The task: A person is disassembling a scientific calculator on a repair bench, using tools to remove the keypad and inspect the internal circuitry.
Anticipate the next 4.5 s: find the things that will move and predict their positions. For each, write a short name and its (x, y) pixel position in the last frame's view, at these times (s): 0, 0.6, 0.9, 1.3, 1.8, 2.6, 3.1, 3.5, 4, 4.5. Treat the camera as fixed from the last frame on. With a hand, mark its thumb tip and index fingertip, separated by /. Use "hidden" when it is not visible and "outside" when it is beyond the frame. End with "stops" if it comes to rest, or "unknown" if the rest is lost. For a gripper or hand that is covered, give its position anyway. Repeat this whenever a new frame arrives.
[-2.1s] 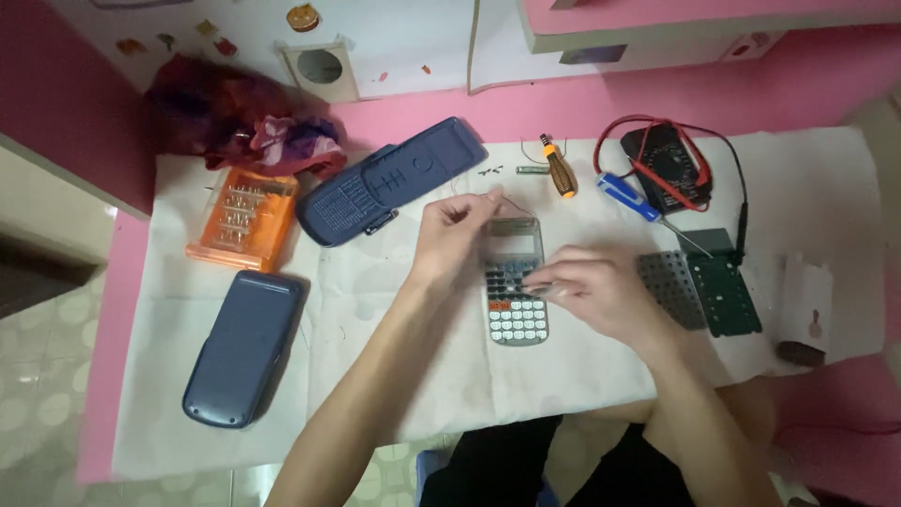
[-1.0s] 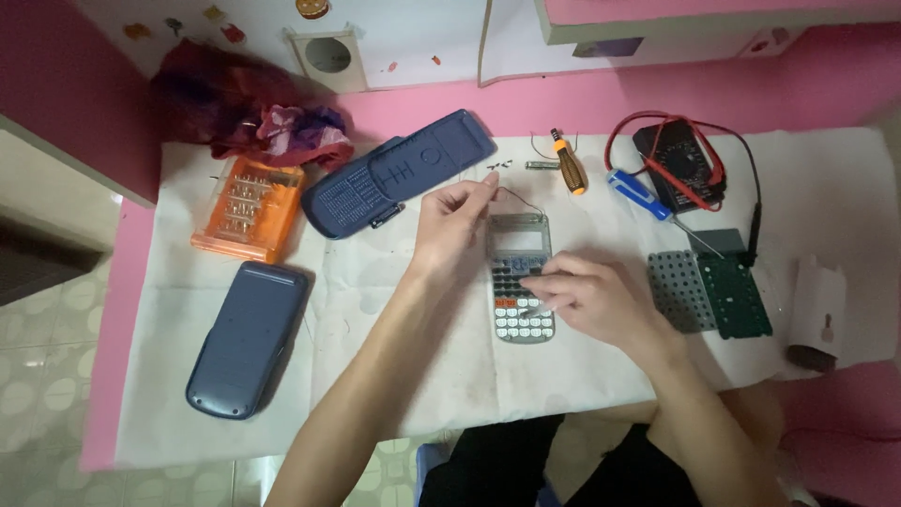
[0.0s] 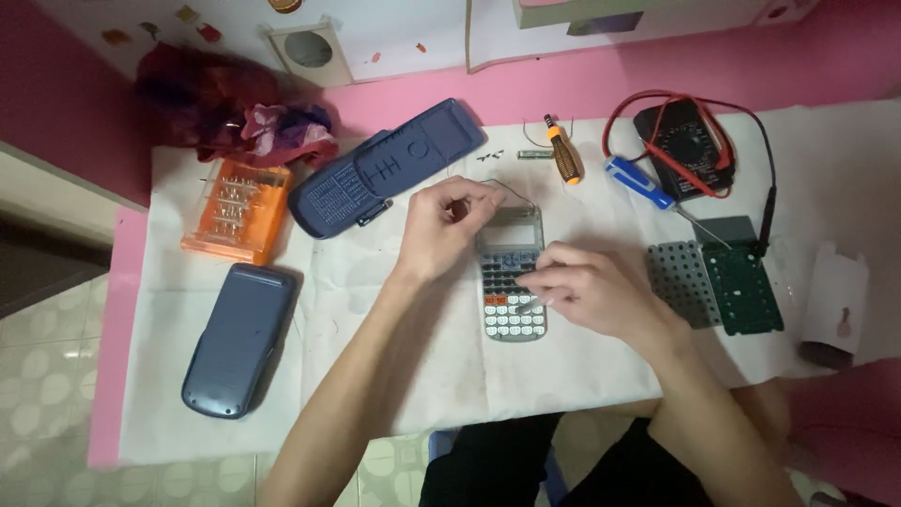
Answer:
pink-handled metal scraper tool: (538, 301) (528, 297) (534, 310) (535, 309) (530, 299) (582, 238) (581, 239) (566, 235) (538, 269) (538, 268)
small black calculator key: hidden hidden hidden hidden hidden (537, 228) (535, 233) (502, 206) (505, 222) (505, 224)
left hand: (500, 198)/(505, 196) (505, 203)/(510, 199) (504, 201)/(508, 197) (503, 203)/(508, 196) (502, 202)/(509, 197) (540, 241)/(536, 217) (543, 244)/(537, 220) (508, 209)/(512, 196) (511, 230)/(510, 219) (508, 233)/(507, 224)
right hand: (535, 288)/(524, 287) (524, 285)/(533, 278) (522, 300)/(524, 282) (522, 299)/(521, 277) (525, 285)/(525, 273) (545, 232)/(531, 231) (540, 237)/(528, 235) (556, 265)/(560, 229) (535, 299)/(538, 251) (535, 303)/(535, 253)

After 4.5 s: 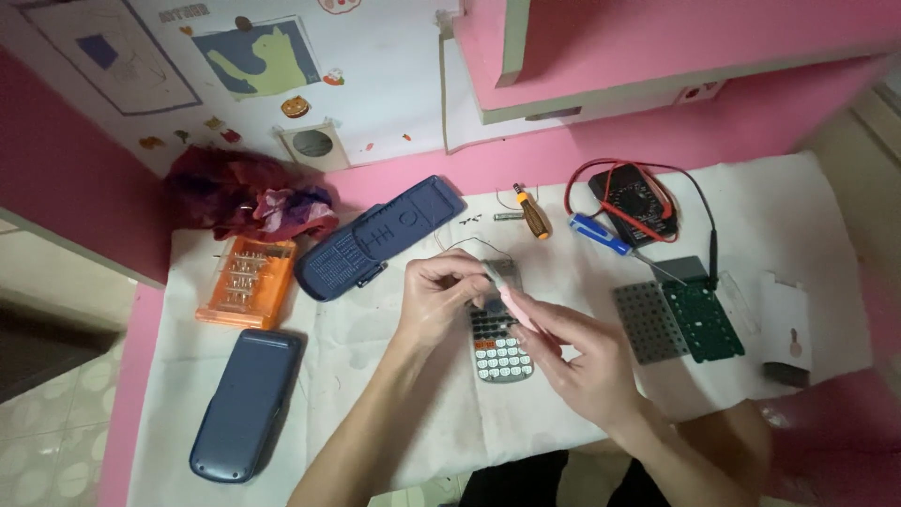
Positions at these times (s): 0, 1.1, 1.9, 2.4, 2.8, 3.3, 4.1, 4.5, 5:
pink-handled metal scraper tool: (514, 306) (555, 341) (517, 327) (519, 329) (519, 343) (531, 332) (522, 349) stops
small black calculator key: (486, 273) (510, 315) (501, 325) (504, 321) hidden hidden hidden hidden hidden
left hand: (488, 281)/(487, 274) (513, 321)/(511, 321) (476, 241)/(480, 264) (471, 240)/(478, 262) (468, 238)/(472, 260) stops
right hand: (515, 336)/(510, 293) (510, 318)/(511, 314) (511, 324)/(507, 325) (520, 329)/(509, 319) (525, 340)/(503, 331) (534, 324)/(517, 319) (518, 339)/(517, 328) (513, 342)/(519, 327) (520, 331)/(523, 325)

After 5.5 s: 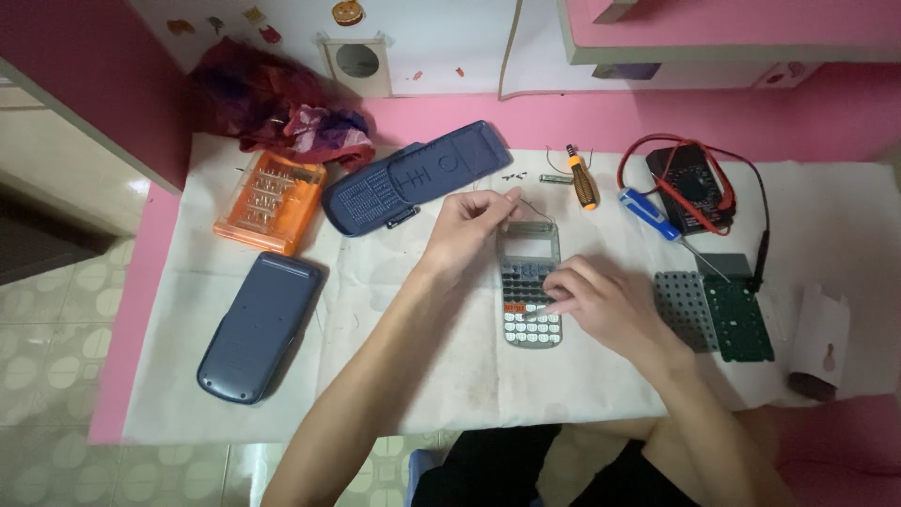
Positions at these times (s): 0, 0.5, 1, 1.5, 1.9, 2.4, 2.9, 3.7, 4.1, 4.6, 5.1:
pink-handled metal scraper tool: (556, 307) (550, 306) (622, 249) (608, 255) (583, 265) (561, 274) (555, 279) (553, 270) (554, 270) (609, 274) (634, 311)
small black calculator key: hidden hidden (584, 247) (570, 247) (552, 233) (534, 238) (532, 236) (530, 234) (529, 232) (538, 239) (568, 275)
left hand: (517, 194)/(519, 218) (520, 192)/(522, 217) (569, 273)/(569, 227) (571, 259)/(571, 234) (552, 238)/(555, 224) (533, 242)/(535, 236) (532, 239)/(534, 231) (525, 232)/(537, 236) (526, 232)/(537, 233) (541, 240)/(543, 240) (564, 276)/(566, 280)
right hand: (552, 302)/(555, 289) (545, 304)/(550, 288) (585, 242)/(563, 249) (573, 249)/(551, 243) (593, 247)/(567, 253) (575, 291)/(565, 274) (563, 298)/(555, 281) (562, 290)/(554, 274) (563, 294)/(555, 275) (591, 276)/(608, 245) (567, 275)/(573, 267)

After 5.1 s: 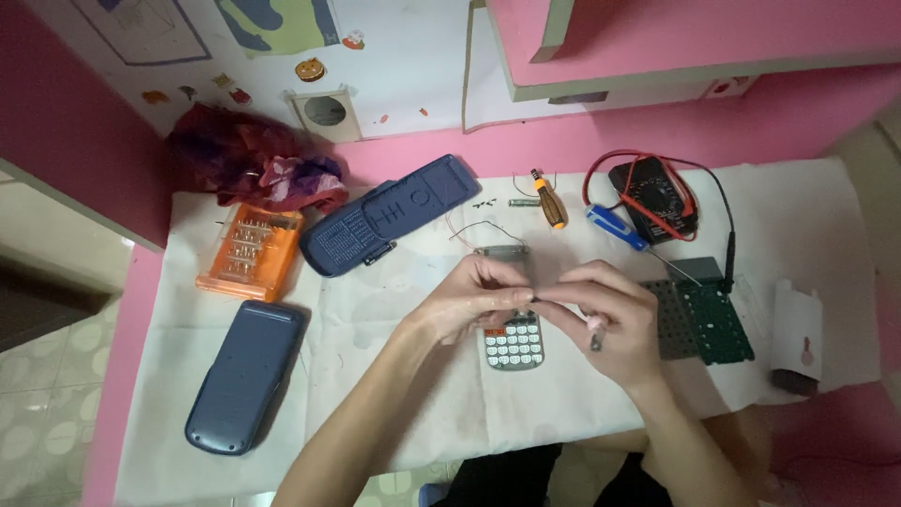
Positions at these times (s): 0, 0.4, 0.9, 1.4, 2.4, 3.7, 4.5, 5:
pink-handled metal scraper tool: (595, 327) (594, 314) (576, 313) (544, 312) (552, 328) (555, 331) (534, 308) (534, 321)
left hand: (532, 298)/(535, 301) (529, 291)/(532, 290) (530, 290)/(527, 293) (493, 232)/(495, 251) (485, 225)/(484, 245) outside outside outside
right hand: (531, 298)/(535, 290) (537, 296)/(541, 289) (545, 308)/(542, 304) (535, 322)/(524, 308) (547, 324)/(528, 320) (547, 330)/(531, 313) (533, 310)/(547, 321) (546, 317)/(543, 309)

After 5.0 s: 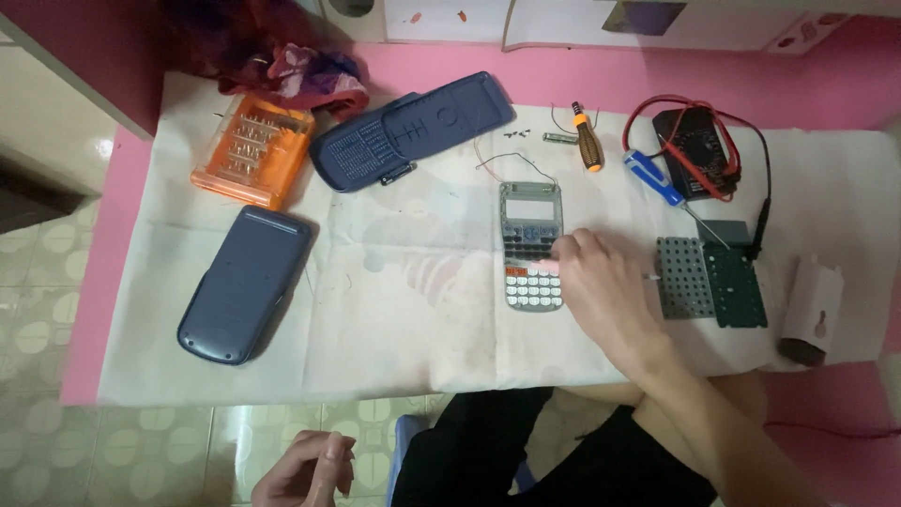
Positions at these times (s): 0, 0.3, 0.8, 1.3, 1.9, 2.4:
pink-handled metal scraper tool: (553, 266) (555, 269) (624, 252) (677, 277) (638, 349) (584, 382)
small black calculator key: hidden hidden hidden hidden (607, 357) (564, 393)
left hand: (339, 441)/(354, 450) (399, 413)/(400, 424) (543, 268)/(553, 258) (560, 263)/(558, 256) (607, 362)/(609, 355) (569, 402)/(572, 382)
right hand: (567, 264)/(565, 255) (570, 269)/(567, 252) (602, 260)/(607, 249) (674, 297)/(665, 270) (609, 350)/(607, 368) (564, 387)/(564, 409)

